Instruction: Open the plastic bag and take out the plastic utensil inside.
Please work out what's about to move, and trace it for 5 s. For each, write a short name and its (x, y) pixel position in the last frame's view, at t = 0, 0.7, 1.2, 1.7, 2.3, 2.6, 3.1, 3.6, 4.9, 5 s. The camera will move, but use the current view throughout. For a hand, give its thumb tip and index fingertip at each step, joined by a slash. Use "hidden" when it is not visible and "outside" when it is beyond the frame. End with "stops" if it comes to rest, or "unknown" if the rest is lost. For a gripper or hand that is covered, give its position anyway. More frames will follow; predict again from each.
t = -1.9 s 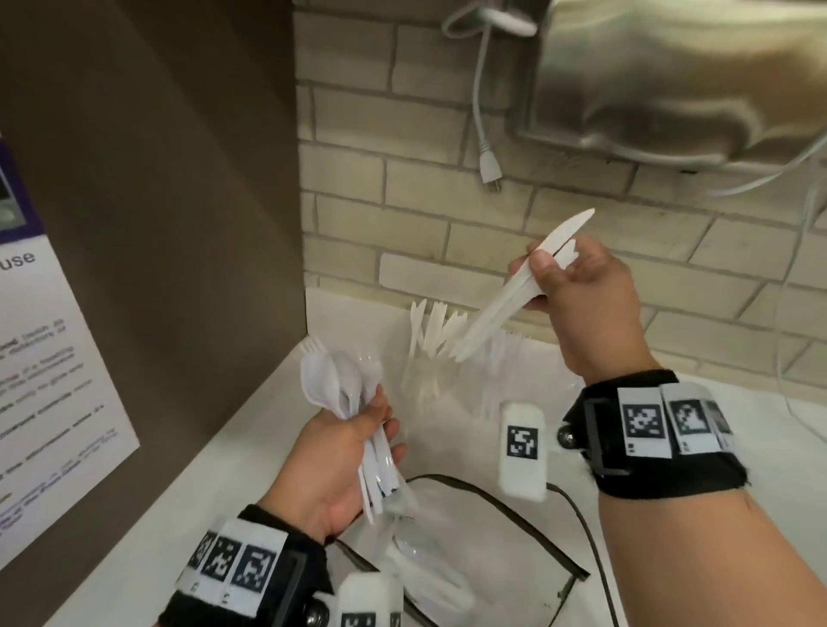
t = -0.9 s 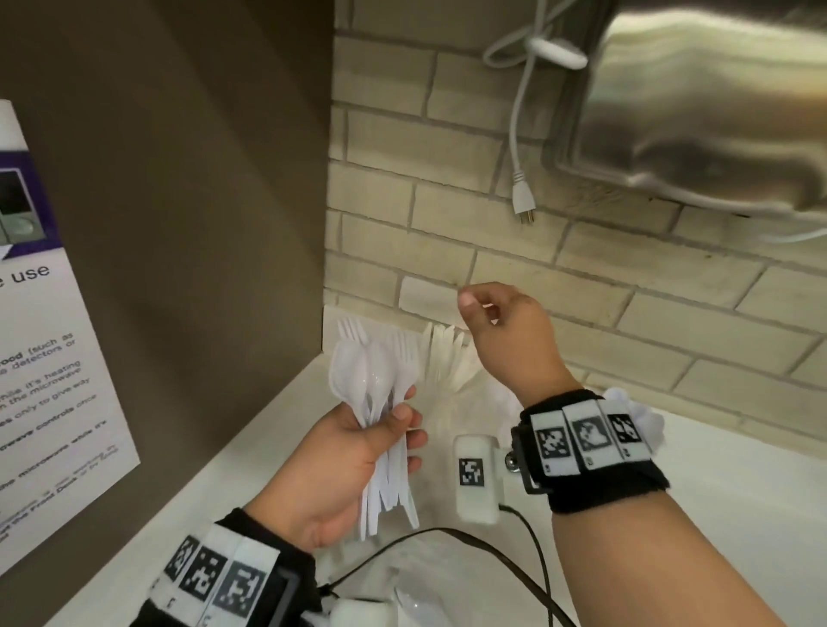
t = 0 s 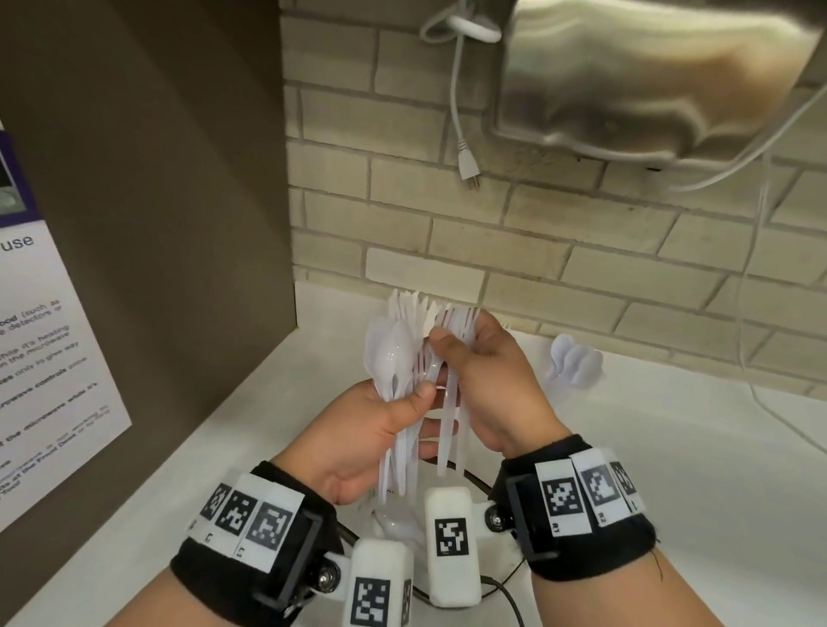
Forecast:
bunch of white plastic spoons and forks: (398, 394) (393, 389) (401, 398) (409, 412) (412, 417) (396, 410) (364, 411) (366, 410) (443, 385) (450, 389)
bunch of white plastic forks: (454, 375) (478, 372) (477, 368) (458, 378) (456, 375) (474, 350) (495, 276) (500, 315) hidden hidden
left hand: (435, 390)/(451, 388) (428, 373)/(437, 370) (435, 393)/(456, 390) (445, 415)/(460, 416) (447, 411)/(467, 425) (435, 395)/(456, 402) (400, 390)/(429, 384) (401, 394)/(431, 390) (484, 425)/(486, 420) (500, 436)/(499, 422)
right hand: (435, 330)/(432, 323) (429, 329)/(453, 333) (452, 312)/(454, 319) (437, 308)/(443, 315) (426, 325)/(445, 314) (465, 305)/(486, 286) (483, 272)/(494, 238) (474, 312)/(495, 294) (429, 356)/(444, 328) (433, 354)/(450, 335)

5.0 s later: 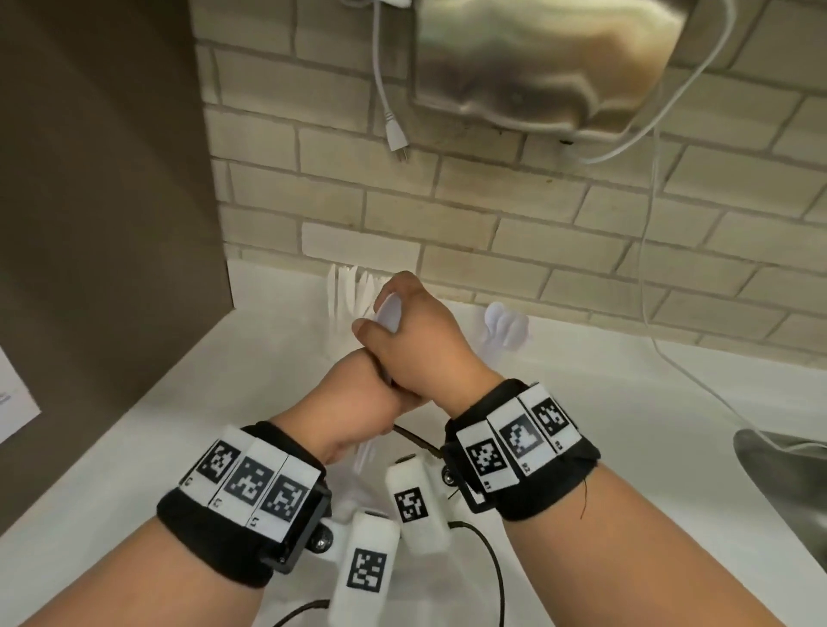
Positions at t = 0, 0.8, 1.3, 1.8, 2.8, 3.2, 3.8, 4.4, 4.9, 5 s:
clear plastic bag with dark zipper: (420, 569) (410, 457) (391, 501) (376, 472) (357, 484) (353, 470) (372, 435) stops
bunch of white plastic spoons and forks: (379, 352) (485, 326) hidden hidden hidden hidden hidden hidden hidden hidden
bunch of mixed plastic cutlery: hidden hidden hidden (341, 497) (347, 454) (363, 429) (434, 314) (393, 272) (385, 300) (382, 296)
left hand: (426, 392)/(425, 378) (367, 453)/(403, 422) (350, 490)/(375, 441) (322, 544)/(363, 406) (306, 483)/(338, 412) (309, 461)/(327, 392) (355, 361)/(359, 359) (345, 302)/(396, 301) (424, 299)/(416, 305) (417, 284)/(413, 298)
right hand: (359, 319)/(378, 300) (472, 304)/(490, 301) (386, 429)/(372, 435) (345, 530)/(365, 480) (362, 486)/(364, 470) (358, 465)/(355, 435) (414, 307)/(409, 306) (350, 284)/(364, 274) (358, 348)/(354, 319) (350, 352)/(352, 322)

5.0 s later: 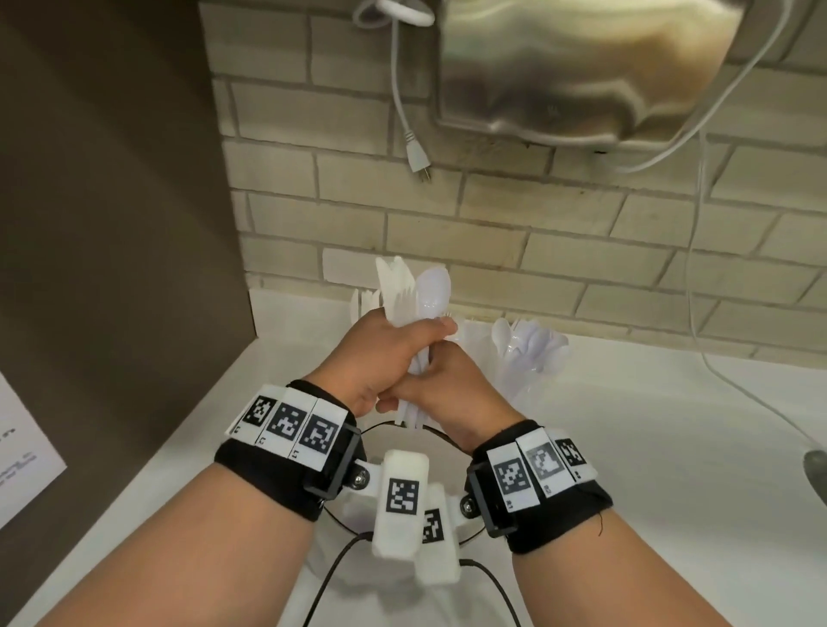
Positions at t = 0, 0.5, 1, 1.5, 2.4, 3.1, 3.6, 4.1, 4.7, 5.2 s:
bunch of mixed plastic cutlery: (413, 330) (371, 293) (374, 311) (365, 326) (369, 329) (338, 338) (320, 339) (329, 343) (326, 345) (352, 328)
bunch of cream plastic knives: hidden hidden hidden (382, 332) (385, 303) (384, 306) (394, 260) (392, 246) (364, 311) hidden
left hand: (451, 317)/(446, 330) (399, 287)/(410, 301) (403, 318)/(395, 310) (381, 301)/(401, 309) (379, 317)/(383, 297) (340, 325)/(354, 312) (319, 326)/(331, 313) (328, 327)/(343, 315) (322, 330)/(339, 317) (357, 312)/(381, 305)
right hand: (382, 393)/(382, 358) (369, 372)/(376, 362) (358, 292)/(389, 303) (384, 282)/(383, 289) (368, 264)/(377, 279) (387, 258)/(394, 260) (382, 243)/(400, 235) (374, 222)/(387, 218) (369, 270)/(372, 260) (365, 259)/(366, 266)

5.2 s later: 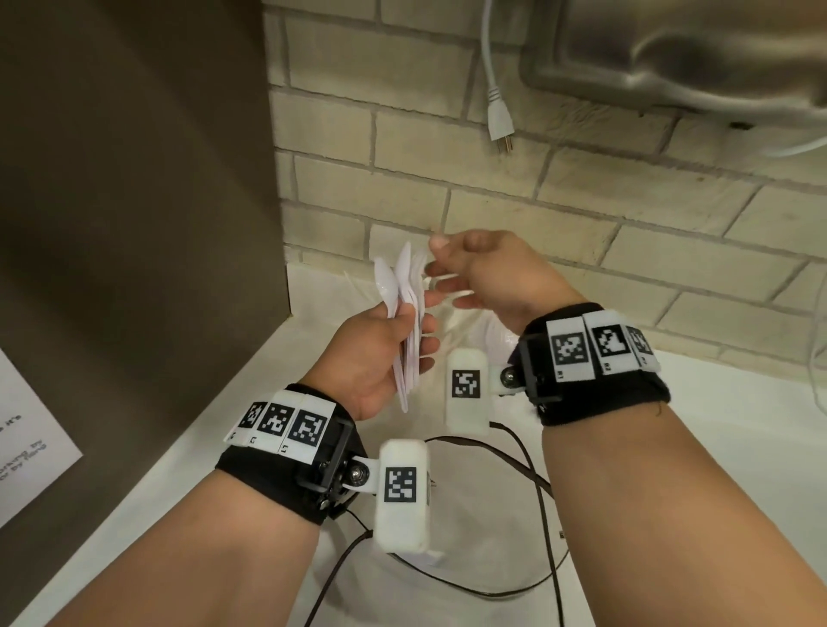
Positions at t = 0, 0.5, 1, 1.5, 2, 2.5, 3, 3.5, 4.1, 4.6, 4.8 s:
clear plastic bag with dark zipper: (472, 524) (472, 524) (472, 524) (472, 524) (472, 524) (472, 524) (472, 524) (495, 526) (472, 517) (478, 497) (479, 500)
bunch of mixed plastic cutlery: (404, 323) (438, 328) (427, 330) (425, 335) (458, 336) (474, 352) (639, 309) (585, 367) hidden hidden hidden
white plastic fork: hidden (462, 293) (479, 306) (550, 313) hidden hidden hidden hidden hidden hidden hidden
left hand: (413, 306)/(441, 300) (451, 294)/(479, 315) (441, 316)/(458, 324) (458, 315)/(470, 319) (478, 320)/(513, 340) (519, 352)/(493, 365) (461, 466)/(455, 464) (430, 524)/(453, 469) (427, 524)/(454, 434) (408, 545)/(461, 397) (399, 542)/(464, 407)
right hand: (429, 243)/(427, 251) (461, 272)/(470, 270) (507, 260)/(500, 254) (568, 288)/(556, 282) (517, 240)/(501, 251) (489, 298)/(474, 291) (712, 256)/(683, 237) (623, 363)/(599, 334) (471, 449)/(457, 445) (445, 543)/(442, 511) (445, 534)/(452, 526)

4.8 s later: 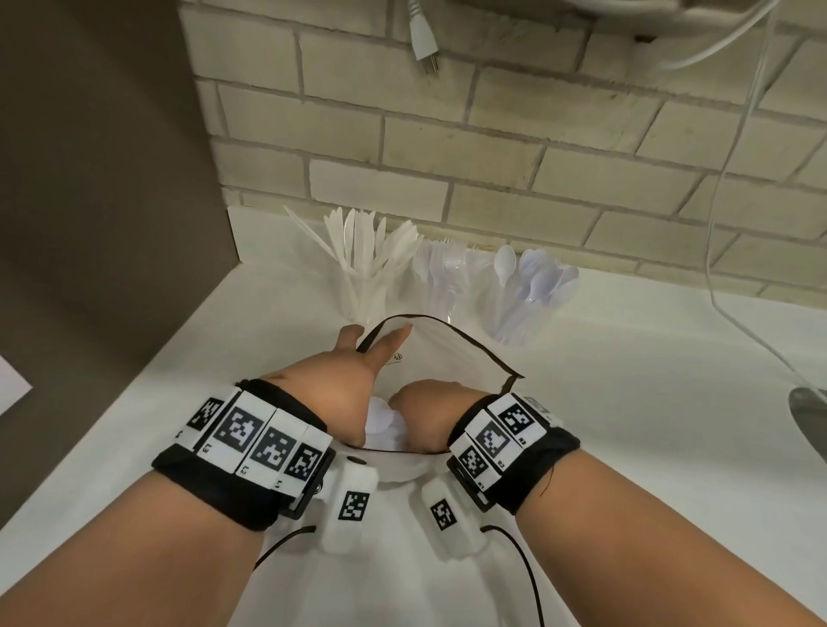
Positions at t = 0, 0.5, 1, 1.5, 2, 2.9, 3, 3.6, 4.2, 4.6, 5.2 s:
clear plastic bag with dark zipper: (420, 394) (411, 396) (401, 403) (393, 418) (392, 409) stops
bunch of mixed plastic cutlery: (384, 424) (389, 401) (382, 384) (420, 320) (463, 224) (417, 225) (405, 228) (345, 244) (367, 305) (369, 310) (354, 308)
cream plastic knife: hidden hidden hidden hidden hidden hidden hidden hidden (371, 235) (387, 237) (374, 218)
left hand: (354, 440)/(406, 321) (339, 418)/(384, 326) (327, 385)/(349, 357) (332, 418)/(360, 369) (351, 250)/(401, 294) (431, 239)/(432, 241) (447, 261)/(430, 250) (372, 232)/(394, 248) (396, 322)/(422, 312) (396, 327)/(420, 312) (382, 304)/(406, 299)
right hand: (398, 435)/(405, 430) (406, 419)/(409, 411) (396, 407)/(404, 405) (380, 316)/(392, 320) (438, 191)/(437, 207) (378, 252)/(377, 258) (377, 254)/(371, 259) (369, 291)/(371, 282) (377, 229)/(369, 244) (394, 218)/(370, 232) (388, 215)/(368, 239)

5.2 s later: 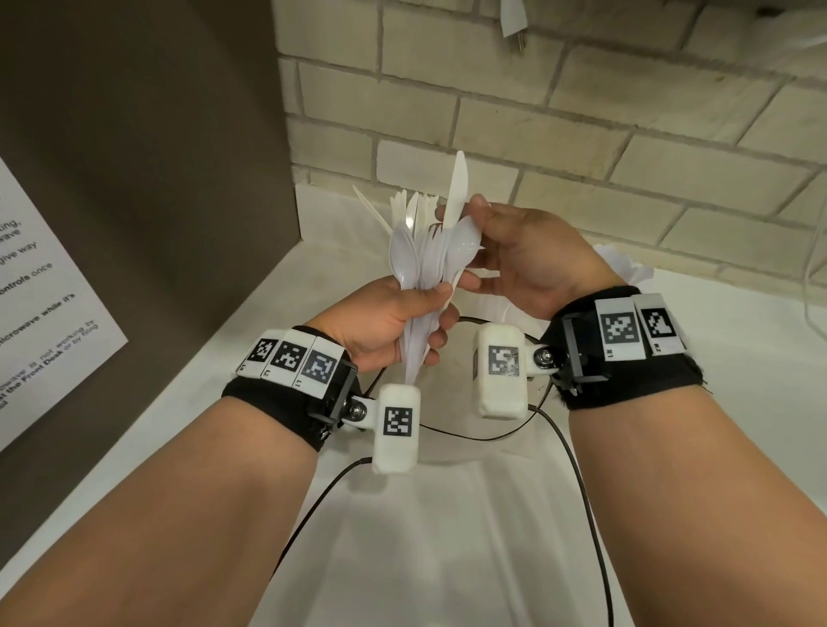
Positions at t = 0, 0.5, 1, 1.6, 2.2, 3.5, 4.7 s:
bunch of mixed plastic cutlery: (424, 291) (425, 306) (379, 306) (388, 297) (425, 301) (435, 300) (485, 304)
cream plastic knife: (455, 200) (469, 228) (457, 149) (430, 226) hidden hidden hidden
bunch of white plastic forks: hidden hidden hidden hidden (441, 255) (549, 239) hidden
left hand: (453, 289)/(478, 286) (452, 311)/(478, 310) (414, 296)/(421, 304) (417, 279)/(438, 278) (450, 291)/(457, 291) (460, 302)/(461, 289) (506, 321)/(507, 326)
right hand: (466, 199)/(441, 222) (475, 185)/(454, 209) (486, 81)/(465, 96) (439, 169)/(438, 178) (445, 257)/(454, 265) (569, 232)/(549, 191) (474, 252)/(482, 244)

